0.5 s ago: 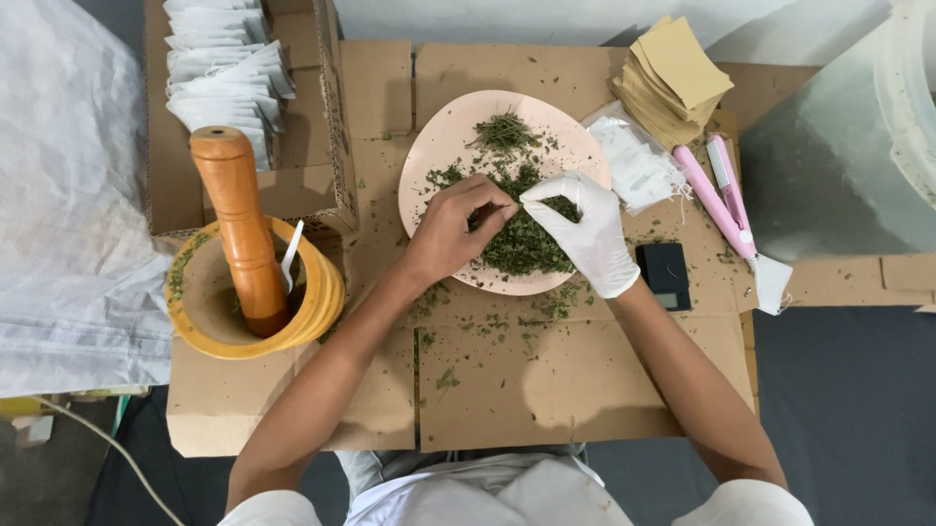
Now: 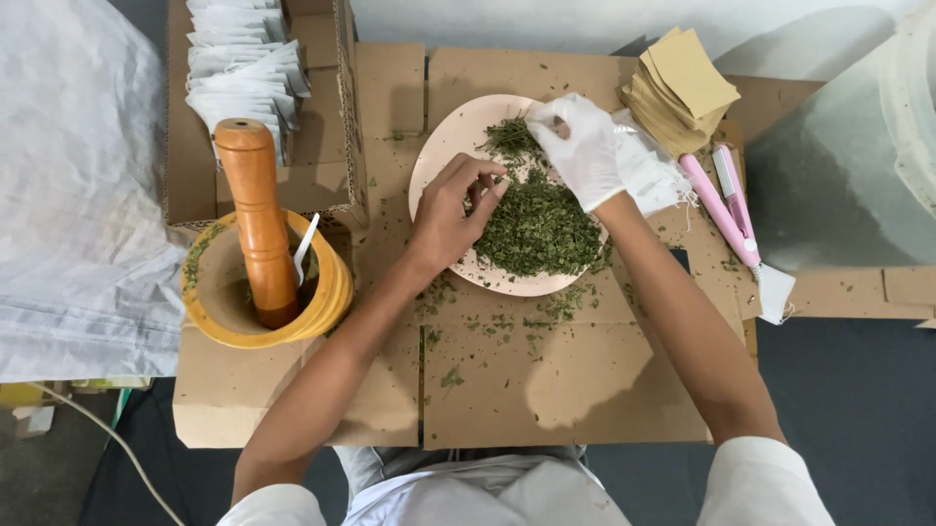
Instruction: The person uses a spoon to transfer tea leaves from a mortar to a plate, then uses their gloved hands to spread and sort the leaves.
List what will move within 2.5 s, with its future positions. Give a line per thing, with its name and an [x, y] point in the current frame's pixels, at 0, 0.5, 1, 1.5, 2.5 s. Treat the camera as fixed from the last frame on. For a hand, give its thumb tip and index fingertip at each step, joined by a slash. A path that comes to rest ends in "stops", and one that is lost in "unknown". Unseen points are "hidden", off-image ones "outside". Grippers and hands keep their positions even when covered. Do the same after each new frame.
left hand: [498, 185]/[502, 172] [492, 179]/[499, 171] [488, 173]/[497, 168] [492, 176]/[499, 171] [504, 223]/[513, 204]
right hand: [525, 129]/[535, 119] [520, 145]/[521, 130] [509, 210]/[501, 193] [535, 254]/[529, 190] [549, 226]/[537, 200]

